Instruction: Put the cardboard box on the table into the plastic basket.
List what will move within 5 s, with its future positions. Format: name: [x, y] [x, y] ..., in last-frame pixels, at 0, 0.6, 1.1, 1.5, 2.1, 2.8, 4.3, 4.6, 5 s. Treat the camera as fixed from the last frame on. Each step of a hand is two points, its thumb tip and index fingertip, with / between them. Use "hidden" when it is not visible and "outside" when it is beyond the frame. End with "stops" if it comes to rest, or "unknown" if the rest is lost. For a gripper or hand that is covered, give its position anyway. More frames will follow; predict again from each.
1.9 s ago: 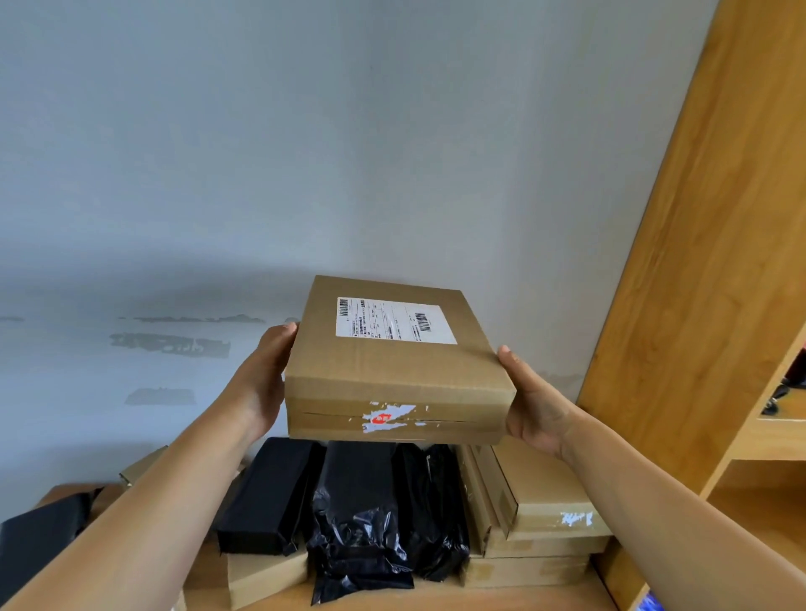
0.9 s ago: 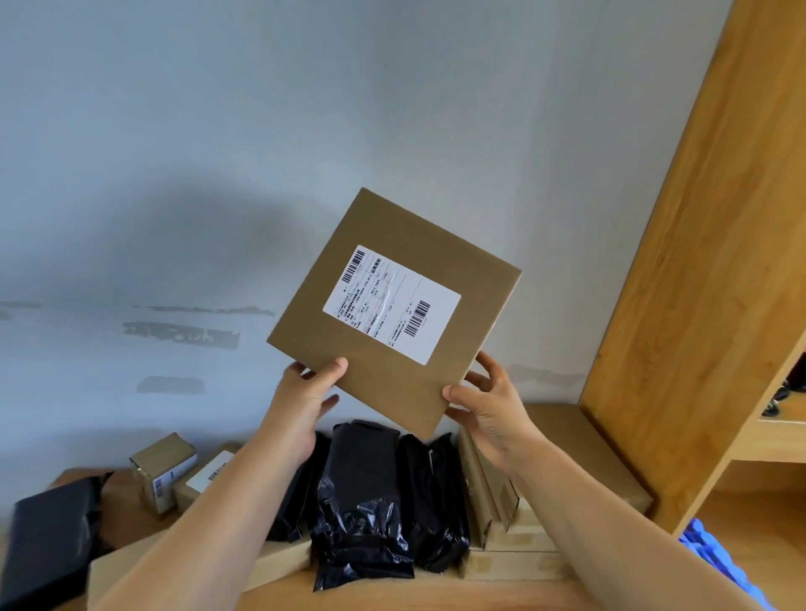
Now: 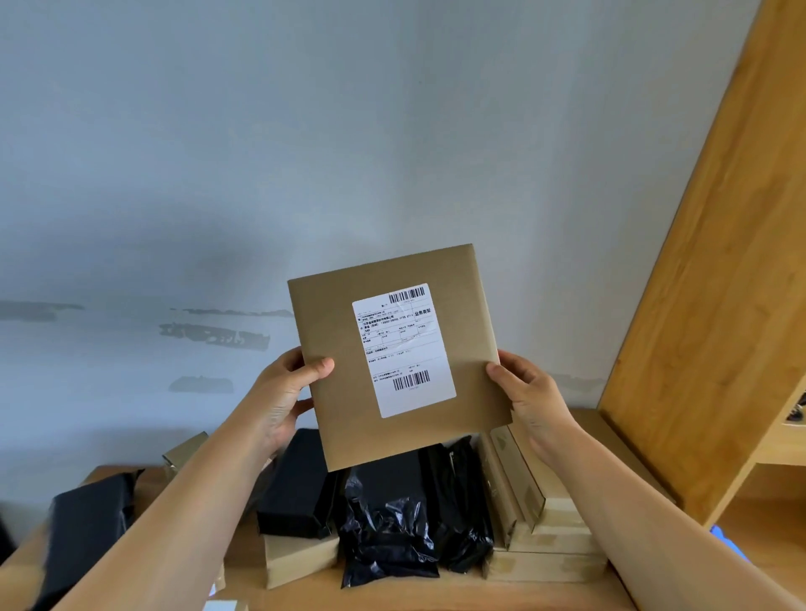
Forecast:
flat cardboard box with shipping label: [399, 355] [339, 386] [270, 458] outside outside outside outside outside outside
left hand: [335, 362]/[329, 345] [259, 376]/[255, 362] [156, 478]/[146, 449] outside unknown
right hand: [489, 361]/[487, 353] [418, 400]/[416, 393] [358, 456]/[355, 441] [228, 548]/[218, 553] outside outside outside outside outside

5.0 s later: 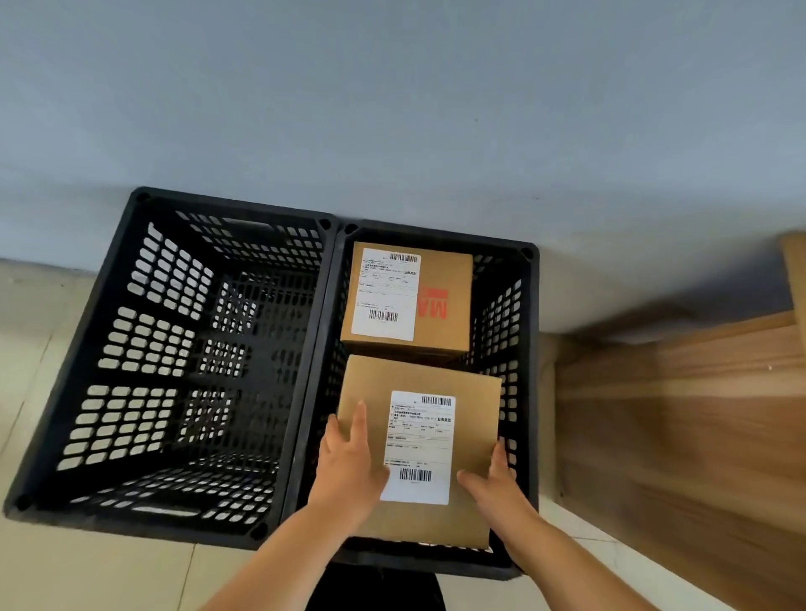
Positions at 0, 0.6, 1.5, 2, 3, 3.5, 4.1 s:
flat cardboard box with shipping label: [418, 448] [403, 431] [399, 430] [421, 422] [421, 422] [421, 422] hidden
left hand: [381, 462]/[353, 394] [372, 445]/[358, 390] [369, 457]/[357, 417] [378, 476]/[381, 450] outside unknown
right hand: [456, 470]/[496, 435] [432, 451]/[460, 424] [434, 458]/[459, 424] [433, 467]/[431, 446] unknown

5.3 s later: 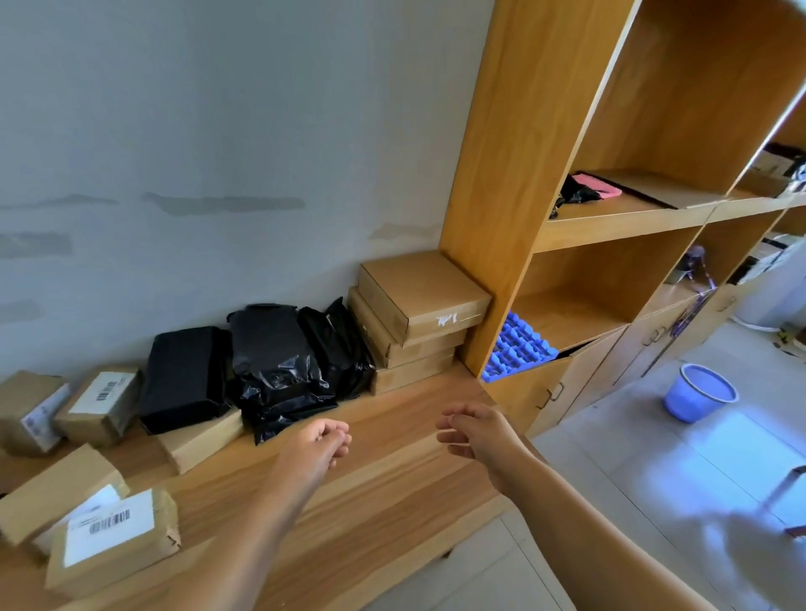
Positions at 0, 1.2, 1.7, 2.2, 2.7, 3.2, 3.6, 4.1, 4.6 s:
flat cardboard box with red seal sticker: [424, 295] [423, 290] [406, 296] [369, 229] [336, 160] [334, 150] [338, 148] [332, 172] [329, 157]
left hand: [338, 428]/[351, 426] [410, 309]/[397, 302] [386, 306]/[371, 302] [345, 265]/[309, 245] [292, 227]/[243, 156] [244, 167]/[259, 159] [249, 169]/[253, 151] [239, 164]/[250, 157] [262, 185]/[254, 156]
right hand: [452, 418]/[441, 413] [452, 294]/[458, 278] [438, 289]/[447, 288] [424, 231]/[425, 222] [417, 173]/[411, 175] [425, 151]/[407, 159] [425, 160]/[402, 152] [407, 165]/[396, 180] [408, 191]/[399, 161]

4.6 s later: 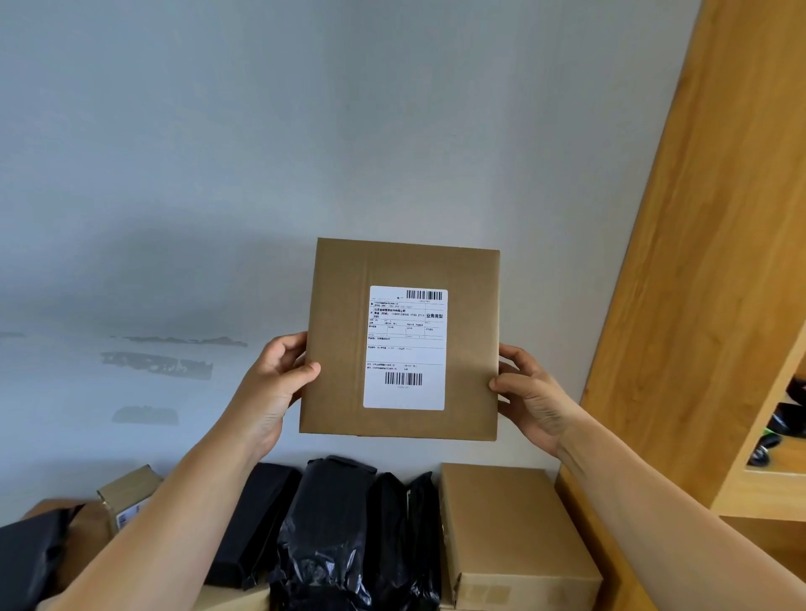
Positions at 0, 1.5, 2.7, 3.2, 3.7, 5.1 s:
flat cardboard box with red seal sticker: [403, 340] outside outside outside outside outside
left hand: [316, 367]/[316, 339] outside unknown
right hand: [487, 389]/[481, 353] outside outside outside outside outside

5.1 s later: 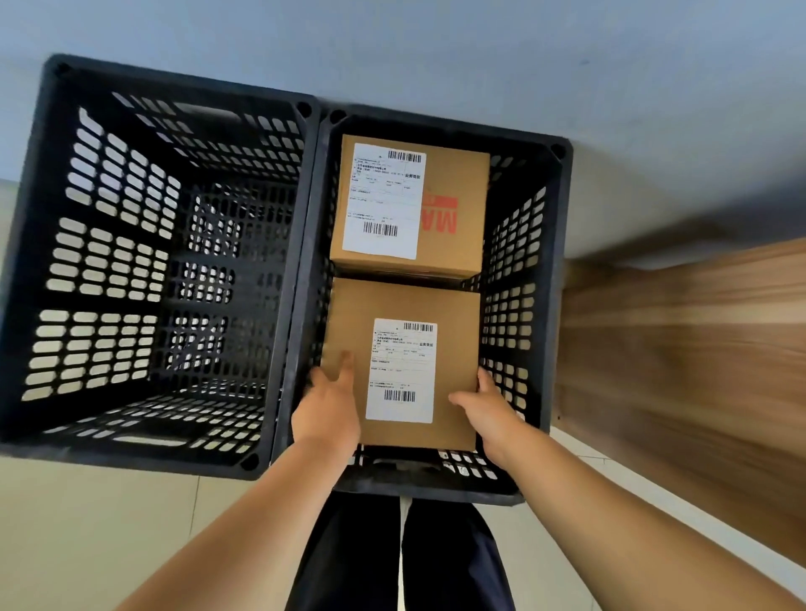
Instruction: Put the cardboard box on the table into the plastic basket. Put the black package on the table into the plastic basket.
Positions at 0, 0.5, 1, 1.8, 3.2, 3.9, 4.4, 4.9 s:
left hand: [333, 410]/[343, 343] [351, 410]/[351, 370] [409, 414]/[421, 383] outside outside outside outside unknown
right hand: [451, 400]/[463, 368] [456, 403]/[468, 371] [513, 406]/[496, 386] outside outside outside outside unknown

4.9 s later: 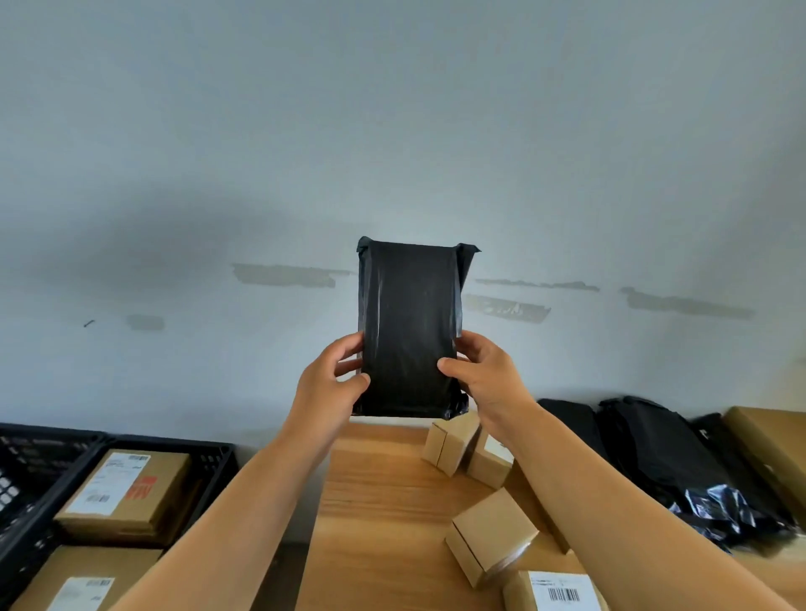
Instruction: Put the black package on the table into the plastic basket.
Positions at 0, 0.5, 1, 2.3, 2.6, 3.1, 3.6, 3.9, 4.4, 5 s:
black plastic-wrapped package: [411, 329] [414, 281] [422, 301] [426, 287] [433, 289] [389, 342] [150, 433] outside outside outside
left hand: [360, 373]/[365, 329] [340, 303]/[360, 291] [361, 300]/[363, 289] [372, 336]/[375, 295] [382, 343]/[387, 298] [356, 394]/[354, 341] [29, 546]/outside outside outside outside
right hand: [437, 361]/[443, 334] [449, 325]/[443, 302] [464, 327]/[445, 292] [467, 351]/[468, 282] [476, 359]/[477, 291] [432, 414]/[427, 346] [159, 532]/[141, 449] outside outside outside

